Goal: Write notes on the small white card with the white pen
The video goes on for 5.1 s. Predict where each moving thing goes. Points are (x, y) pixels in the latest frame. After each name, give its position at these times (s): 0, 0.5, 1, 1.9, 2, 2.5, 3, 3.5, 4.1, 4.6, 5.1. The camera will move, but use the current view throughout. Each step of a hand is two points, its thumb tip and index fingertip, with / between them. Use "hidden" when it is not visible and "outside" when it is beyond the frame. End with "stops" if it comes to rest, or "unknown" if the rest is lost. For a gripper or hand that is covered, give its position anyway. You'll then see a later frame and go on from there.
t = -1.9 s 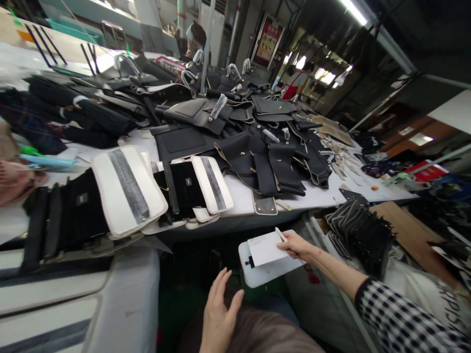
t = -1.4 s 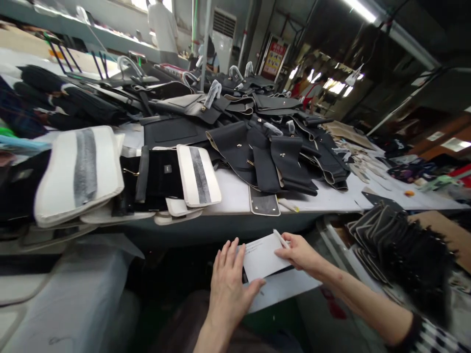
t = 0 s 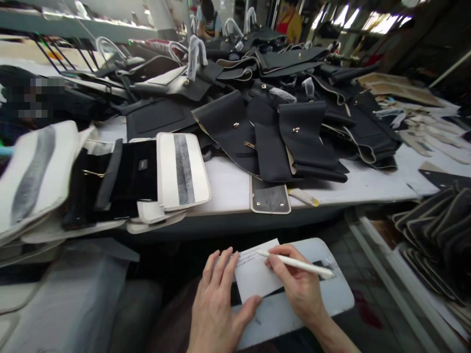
white pen: (296, 264) (293, 267) (290, 268) (290, 269) (291, 269) (291, 269) (292, 267) (292, 268) (297, 278) (295, 284) (293, 286)
right hand: (272, 256)/(269, 255) (269, 257)/(269, 262) (268, 258)/(268, 264) (267, 258)/(268, 264) (267, 258)/(268, 265) (269, 257)/(269, 263) (269, 256)/(270, 263) (269, 257)/(270, 264) (271, 268)/(268, 265) (275, 273)/(268, 267) (273, 273)/(265, 267)

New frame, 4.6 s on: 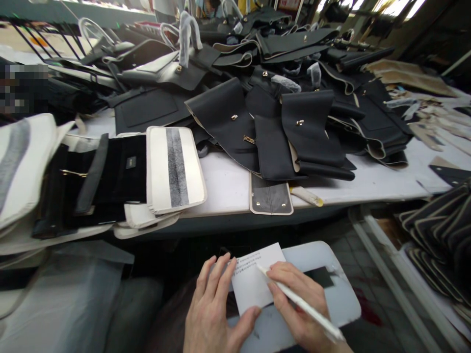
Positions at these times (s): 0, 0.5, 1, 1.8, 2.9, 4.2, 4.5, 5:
small white card: (258, 279) (258, 279) (259, 280) (258, 279) (257, 280) (277, 275) (259, 285) (258, 281)
white pen: (300, 303) (297, 305) (294, 306) (289, 310) (283, 313) (327, 322) (321, 308) (290, 303)
left hand: (244, 299)/(234, 261) (245, 301)/(234, 263) (244, 300)/(234, 263) (242, 302)/(233, 263) (242, 299)/(233, 263) (282, 298)/(270, 253) (248, 307)/(228, 260) (239, 296)/(232, 260)
right hand: (276, 287)/(269, 282) (274, 288)/(265, 281) (271, 291)/(262, 286) (267, 295)/(257, 289) (261, 298)/(251, 293) (299, 335)/(286, 319) (292, 295)/(287, 290) (261, 288)/(258, 292)

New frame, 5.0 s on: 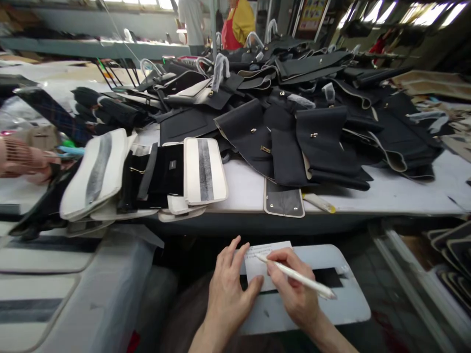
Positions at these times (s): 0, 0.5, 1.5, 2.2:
white pen: (295, 276) (282, 275) (280, 276) (287, 274)

